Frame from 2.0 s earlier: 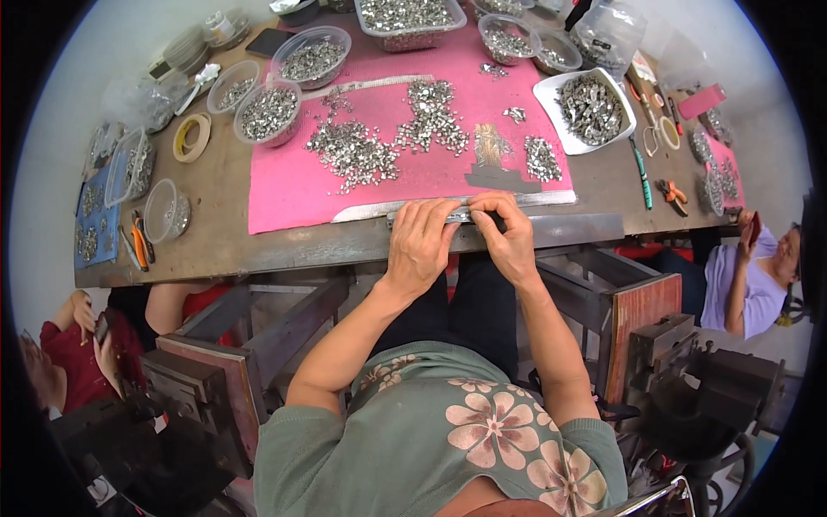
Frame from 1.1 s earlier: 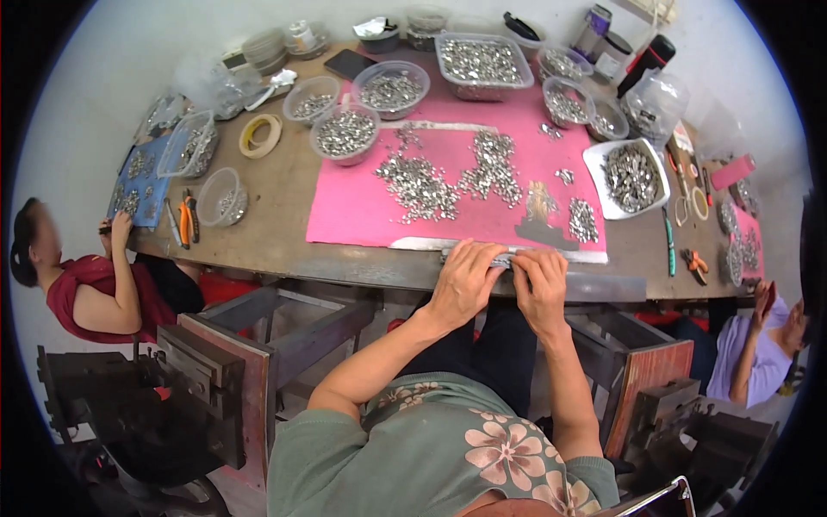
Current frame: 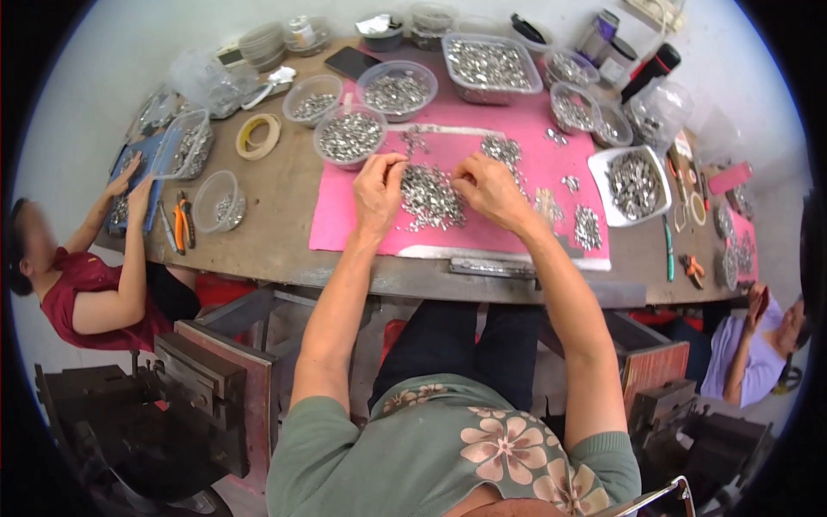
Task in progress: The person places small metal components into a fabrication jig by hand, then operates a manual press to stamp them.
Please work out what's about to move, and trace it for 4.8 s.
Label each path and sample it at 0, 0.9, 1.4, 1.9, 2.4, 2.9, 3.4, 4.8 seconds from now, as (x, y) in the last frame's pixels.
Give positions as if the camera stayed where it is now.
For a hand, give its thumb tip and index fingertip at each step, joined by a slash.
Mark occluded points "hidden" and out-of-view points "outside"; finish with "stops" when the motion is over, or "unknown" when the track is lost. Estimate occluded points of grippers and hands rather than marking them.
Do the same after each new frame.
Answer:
left hand: (406, 165)/(406, 160) (458, 235)/(454, 228) (461, 234)/(459, 231) (456, 244)/(457, 240) (465, 264)/(466, 259) (465, 265)/(466, 257) (467, 265)/(468, 257) (466, 255)/(470, 240)
right hand: (459, 185)/(462, 181) (516, 239)/(516, 233) (505, 239)/(508, 235) (506, 237)/(509, 234) (501, 257)/(503, 253) (483, 265)/(487, 261) (481, 265)/(486, 261) (517, 229)/(519, 227)

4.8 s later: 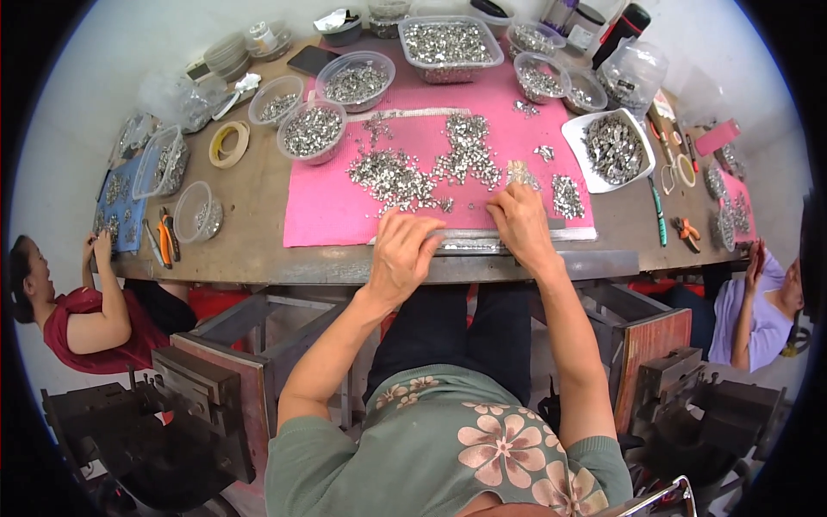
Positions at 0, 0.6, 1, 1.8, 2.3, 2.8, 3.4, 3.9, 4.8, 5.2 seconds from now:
left hand: (439, 237)/(441, 221) (438, 202)/(436, 198) (431, 206)/(434, 201) (439, 213)/(431, 205) (440, 212)/(437, 208) (445, 238)/(444, 234) (451, 248)/(451, 242) (437, 239)/(438, 228) (442, 211)/(441, 205) (445, 210)/(444, 207)
right hand: (491, 206)/(493, 203) (481, 230)/(485, 227) (466, 247)/(468, 242) (475, 229)/(475, 224) (472, 206)/(474, 199) (484, 207)/(484, 201) (487, 224)/(486, 219) (470, 245)/(473, 240) (480, 206)/(481, 202) (480, 242)/(481, 238)

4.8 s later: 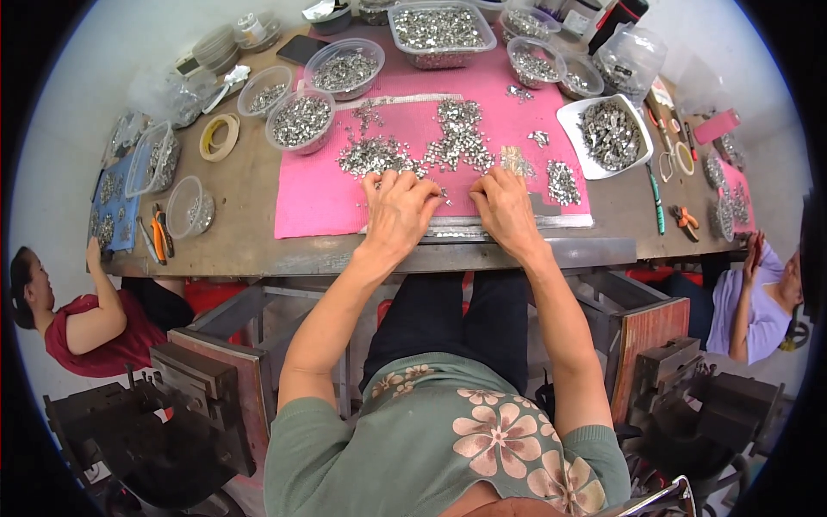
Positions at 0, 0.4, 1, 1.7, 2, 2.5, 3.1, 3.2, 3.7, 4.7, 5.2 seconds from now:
long hinged metal jig: (455, 234) (454, 233) (452, 233) (449, 234) (449, 234) (459, 234) (472, 233) (472, 232) (472, 237) (463, 234) (462, 233)
left hand: (435, 198)/(434, 192) (438, 196)/(437, 194) (439, 198)/(432, 195) (435, 199)/(430, 196) (437, 206)/(432, 201) (438, 202)/(437, 197) (464, 233)/(463, 228) (464, 234)/(463, 228) (462, 244)/(465, 230) (460, 244)/(455, 217) (457, 242)/(455, 214)
right hand: (474, 193)/(475, 189) (474, 229)/(474, 225) (473, 230)/(475, 226) (453, 200)/(456, 196) (462, 203)/(466, 199) (482, 233)/(486, 229) (490, 235)/(492, 225) (492, 230)/(492, 222) (450, 196)/(454, 192) (488, 222)/(489, 220) (485, 239)/(485, 229)

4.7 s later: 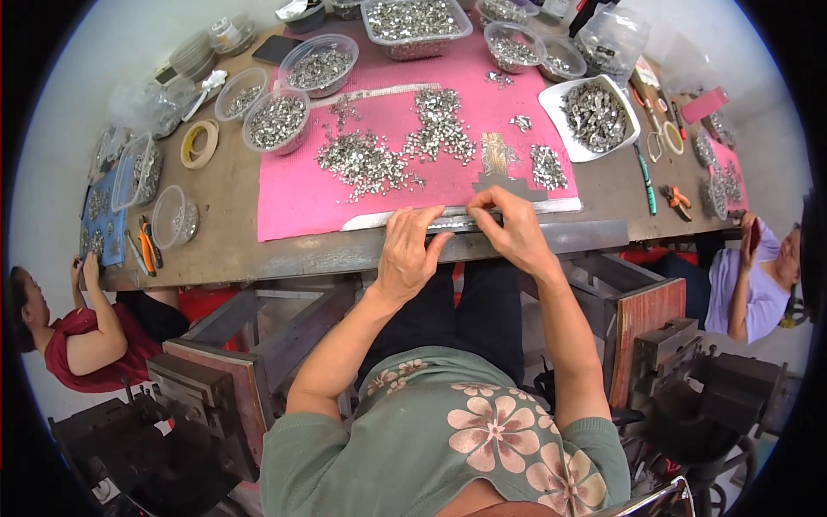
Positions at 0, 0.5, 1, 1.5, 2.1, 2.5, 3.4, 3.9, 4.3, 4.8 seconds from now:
long hinged metal jig: (450, 224) (448, 222) (434, 212) (568, 251) (661, 355) (662, 361) (664, 358) (664, 359) (667, 360) (661, 365)
dark iron press handwheel: (708, 454) (708, 454) (708, 454) (708, 454) (708, 454) (708, 454) (734, 470) (717, 479) (710, 482) (697, 490)
left hand: (447, 234)/(439, 206) (444, 233)/(439, 204) (396, 228)/(387, 207) (521, 234)/(530, 215) (676, 331)/(684, 328) (664, 357)/(677, 336) (645, 384)/(673, 353) (646, 383)/(672, 351) (661, 365)/(679, 340) (662, 357)/(680, 351)
right hand: (474, 210)/(476, 208) (472, 227)/(472, 217) (485, 235)/(485, 201) (588, 301)/(606, 275) (636, 367)/(648, 385) outside unknown

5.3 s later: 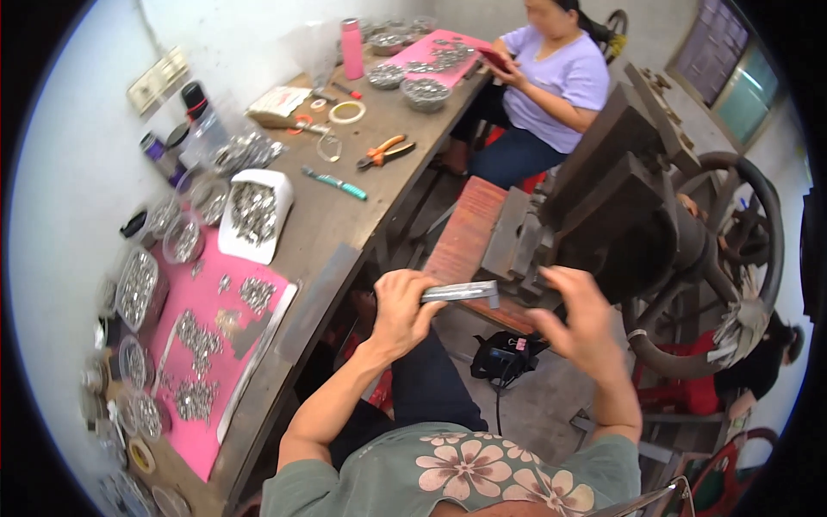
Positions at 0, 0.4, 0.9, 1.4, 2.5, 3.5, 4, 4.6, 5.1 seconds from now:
long hinged metal jig: (452, 292) (285, 371) (251, 370) (241, 384) (243, 392) (245, 388) (245, 388) (245, 388) (230, 414)
left hand: (440, 303)/(434, 285) (294, 383)/(277, 373) (259, 381)/(245, 369) (254, 415)/(237, 409) (270, 390)/(240, 385) (258, 335)/(242, 308) (253, 331)/(249, 325) (259, 325)/(256, 324) (265, 365)/(259, 364)
right hand: (534, 315)/(547, 270) (330, 349)/(302, 337) (291, 356)/(264, 338) (283, 358)/(263, 336) (256, 245)/(246, 241) (285, 306)/(265, 301) (282, 302)/(275, 300) (273, 305)/(270, 302) (272, 355)/(265, 352)

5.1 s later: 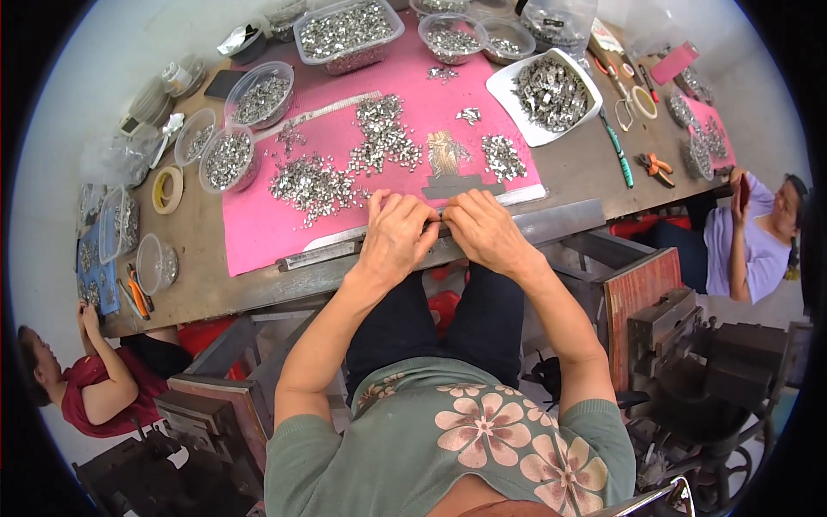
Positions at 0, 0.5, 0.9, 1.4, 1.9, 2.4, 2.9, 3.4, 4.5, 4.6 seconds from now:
long hinged metal jig: (362, 246) (368, 245) (408, 229) (429, 229) (425, 228) (422, 227) (392, 235) (397, 233) (379, 239) (379, 239)
left hand: (433, 225)/(430, 219) (440, 219)/(433, 202) (404, 221)/(406, 209) (424, 223)/(423, 208) (430, 224)/(425, 206) (415, 219)/(423, 204) (379, 222)/(380, 204) (420, 236)/(386, 193) (359, 208)/(355, 204) (357, 210)/(355, 208)
right hand: (453, 223)/(452, 216) (477, 194)/(481, 192) (455, 205)/(459, 202) (444, 224)/(445, 218) (476, 125)/(478, 122) (471, 167)/(474, 163) (462, 223)/(463, 218) (467, 219)/(462, 209) (376, 201)/(376, 198) (383, 202)/(383, 198)

